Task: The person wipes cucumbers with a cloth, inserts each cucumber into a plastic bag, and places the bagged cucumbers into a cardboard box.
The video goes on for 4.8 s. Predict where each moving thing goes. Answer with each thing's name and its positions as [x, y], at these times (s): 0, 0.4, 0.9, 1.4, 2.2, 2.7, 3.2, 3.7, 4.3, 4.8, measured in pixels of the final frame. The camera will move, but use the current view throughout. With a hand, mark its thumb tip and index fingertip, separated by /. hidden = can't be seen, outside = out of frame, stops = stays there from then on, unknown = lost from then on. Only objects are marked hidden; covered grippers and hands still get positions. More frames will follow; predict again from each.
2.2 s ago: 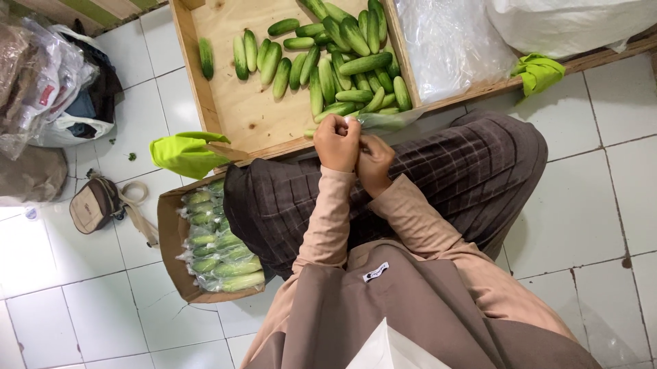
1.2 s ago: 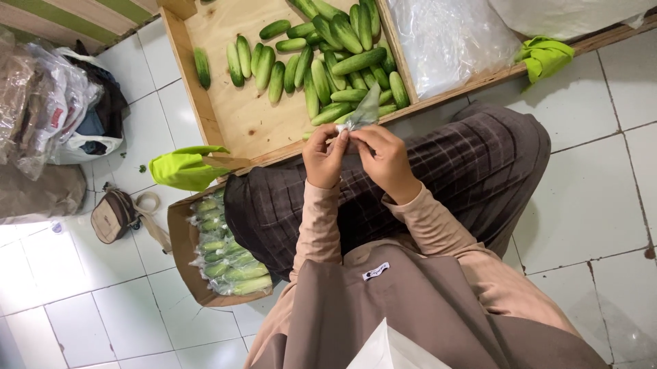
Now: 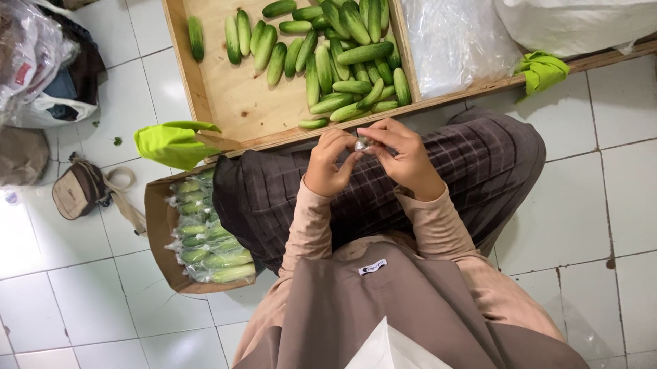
bagged cucumber: [364, 148] [358, 153] [357, 152] [362, 174] [365, 179] [356, 190] [351, 198] [347, 202] [352, 184] [349, 183]
left hand: [364, 150]/[360, 146] [360, 152]/[359, 152] [351, 142]/[348, 143] [358, 152]/[355, 150] [362, 156]/[362, 156] [360, 161]/[361, 156] [357, 168]/[357, 170] [360, 170]/[360, 170] [355, 166]/[353, 165] [352, 171]/[347, 168]
right hand: [362, 142]/[358, 134] [358, 152]/[360, 147] [368, 146]/[380, 158] [358, 155]/[357, 147] [363, 158]/[365, 158] [359, 163]/[362, 165] [361, 162]/[358, 169] [360, 162]/[358, 169] [356, 167]/[353, 170] [353, 165]/[349, 169]

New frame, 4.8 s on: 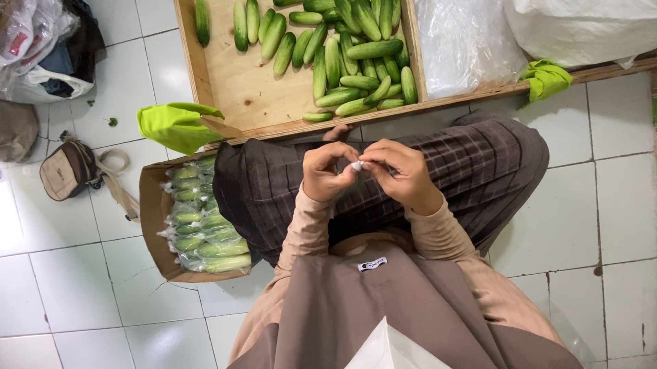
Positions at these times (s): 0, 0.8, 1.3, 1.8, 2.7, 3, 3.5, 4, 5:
bagged cucumber: [360, 174] [314, 170] [202, 209] [209, 207] [195, 217] [207, 207] [191, 213] [191, 213] hidden
lime green cloth: [179, 126] [179, 126] [179, 126] [179, 126] [179, 126] [154, 119] [159, 123] [154, 123] [330, 132]
left hand: [361, 163]/[356, 161] [313, 138]/[308, 134] [192, 202]/[180, 195] [236, 212]/[231, 203] [237, 213]/[231, 209] [231, 209]/[227, 203] [210, 175]/[205, 158] [177, 137]/[178, 136] [315, 114]/[316, 104]
right hand: [363, 157]/[359, 161] [329, 145]/[322, 132] [231, 214]/[213, 189] [227, 201]/[221, 193] [210, 211]/[204, 203] [152, 134]/[136, 131] [156, 125]/[132, 117] [150, 127]/[128, 122] [336, 123]/[336, 126]

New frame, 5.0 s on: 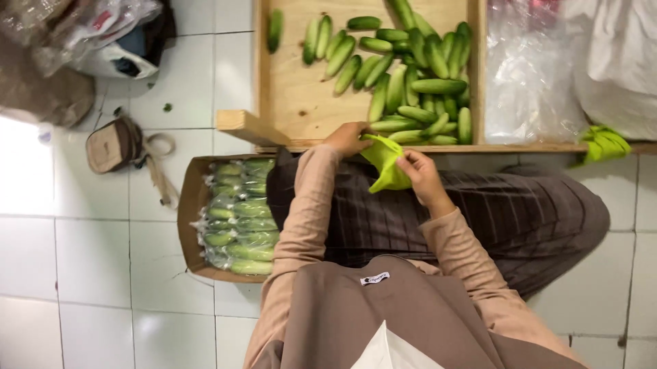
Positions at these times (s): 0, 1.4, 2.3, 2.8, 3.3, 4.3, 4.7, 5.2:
lime green cloth: [385, 162] [431, 138] [386, 187] [390, 157] [392, 152] [402, 164] [421, 153] [386, 148]
pale green cucumber: [393, 125] [392, 141] [380, 161] [401, 131] [382, 140] [403, 146] [417, 147] [389, 133]
left hand: [372, 141]/[374, 132] [375, 124]/[371, 127] [370, 147]/[382, 147] [380, 144]/[376, 131] [379, 151]/[379, 129] [402, 157]/[412, 146] [399, 155]/[416, 160] [376, 152]/[381, 149]
right hand: [397, 156]/[396, 159] [412, 168]/[421, 153] [376, 176]/[379, 150] [390, 145]/[400, 118] [396, 139]/[396, 157] [402, 132]/[406, 126] [452, 112]/[437, 118] [381, 147]/[401, 116]

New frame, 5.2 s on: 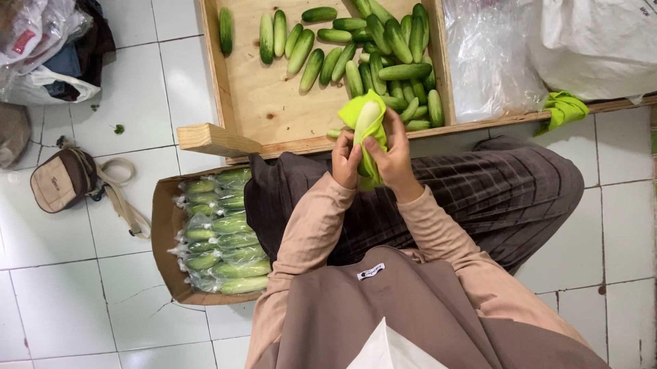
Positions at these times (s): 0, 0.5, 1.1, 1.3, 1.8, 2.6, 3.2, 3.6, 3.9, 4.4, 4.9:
lime green cloth: [366, 138] [373, 139] [362, 146] [360, 149] [363, 166] [362, 168] [351, 136] [359, 141] [355, 131] [356, 148] [358, 176]
pale green cucumber: [366, 123] [382, 131] [364, 126] [365, 120] [352, 139] [335, 139] [346, 147] [358, 154] [360, 149] [349, 137] [354, 149]
left hand: [356, 144]/[360, 140] [377, 144]/[373, 141] [349, 127]/[355, 140] [347, 129]/[340, 125] [349, 128]/[361, 119] [315, 130]/[330, 122] [321, 138]/[352, 124] [344, 143]/[357, 141] [344, 142]/[357, 136] [336, 131]/[347, 117] [330, 123]/[352, 106]
right hand: [364, 139]/[379, 104] [410, 101]/[391, 125] [384, 123]/[372, 141] [351, 141]/[365, 114] [365, 131]/[363, 155] [357, 142]/[361, 161] [361, 151]/[348, 126] [355, 135]/[355, 126] [369, 118]/[356, 137] [346, 139]/[342, 138] [359, 126]/[350, 129]

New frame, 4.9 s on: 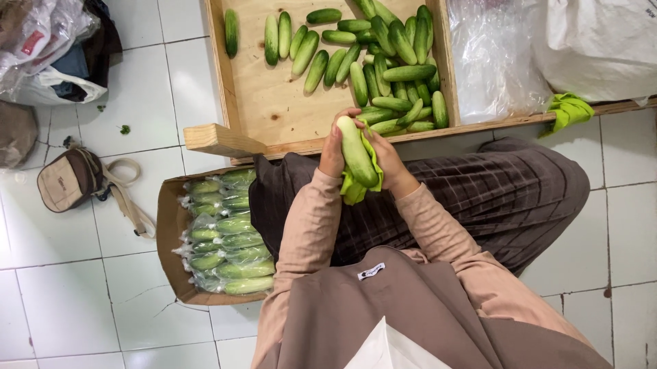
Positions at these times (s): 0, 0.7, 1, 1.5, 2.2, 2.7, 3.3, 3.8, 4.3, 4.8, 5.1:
lime green cloth: [360, 178] [358, 178] [356, 182] [363, 177] [348, 163] [346, 147] [226, 158] [200, 161] [169, 130] [207, 131] [207, 131]
pale green cucumber: [356, 152] [369, 165] [368, 166] [360, 161] [340, 152] [312, 164] [249, 199] [213, 205] [231, 192] [223, 196] [241, 195]
left hand: [333, 126]/[354, 109] [361, 133]/[370, 126] [361, 132]/[370, 127] [341, 127]/[357, 124] [321, 126]/[326, 129] [289, 145]/[287, 145] [256, 178]/[246, 164] [212, 185]/[210, 185] [237, 170]/[233, 174] [210, 168]/[207, 172] [234, 167]/[233, 173]
right hand: [361, 129]/[352, 132] [361, 129]/[351, 145] [372, 130]/[358, 144] [359, 141]/[358, 162] [334, 172]/[338, 135] [343, 149]/[341, 147] [234, 166]/[208, 153] [202, 159]/[179, 152] [162, 140]/[138, 126] [217, 123]/[211, 102] [271, 176]/[260, 153]

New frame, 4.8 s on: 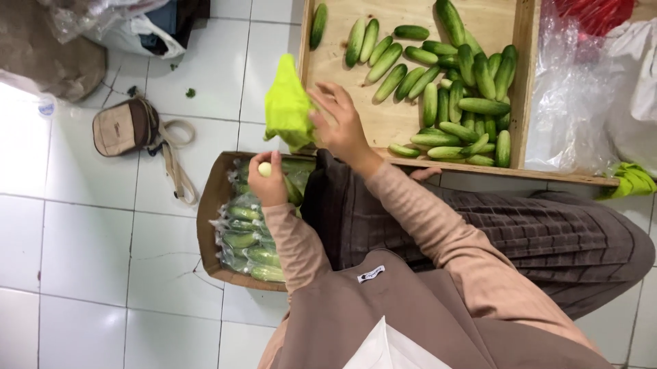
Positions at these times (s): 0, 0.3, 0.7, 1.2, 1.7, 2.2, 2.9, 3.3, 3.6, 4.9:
pale green cucumber: [279, 180] [304, 184] [452, 182] [518, 199] [518, 194] [522, 195] [522, 194] [526, 195] [582, 198] [535, 201]
clear plastic bag: hidden hidden hidden hidden hidden hidden [559, 136] [569, 138] [571, 188] [442, 169]
left hand: [276, 151]/[270, 154] [305, 155]/[301, 161] [477, 160]/[468, 159] [515, 136]/[511, 130] [523, 135]/[532, 115] [516, 147]/[514, 144] [558, 132]/[563, 128] [564, 150]/[578, 140] [547, 165]/[576, 172] [451, 169]/[442, 164]
right hand: [311, 110]/[308, 88] [344, 173]/[340, 148] [431, 207]/[446, 180] [504, 197]/[504, 197] [509, 187]/[508, 190] [512, 186]/[511, 187] [513, 187]/[509, 190] [518, 189]/[515, 192] [575, 197]/[556, 190] [521, 219]/[541, 188]

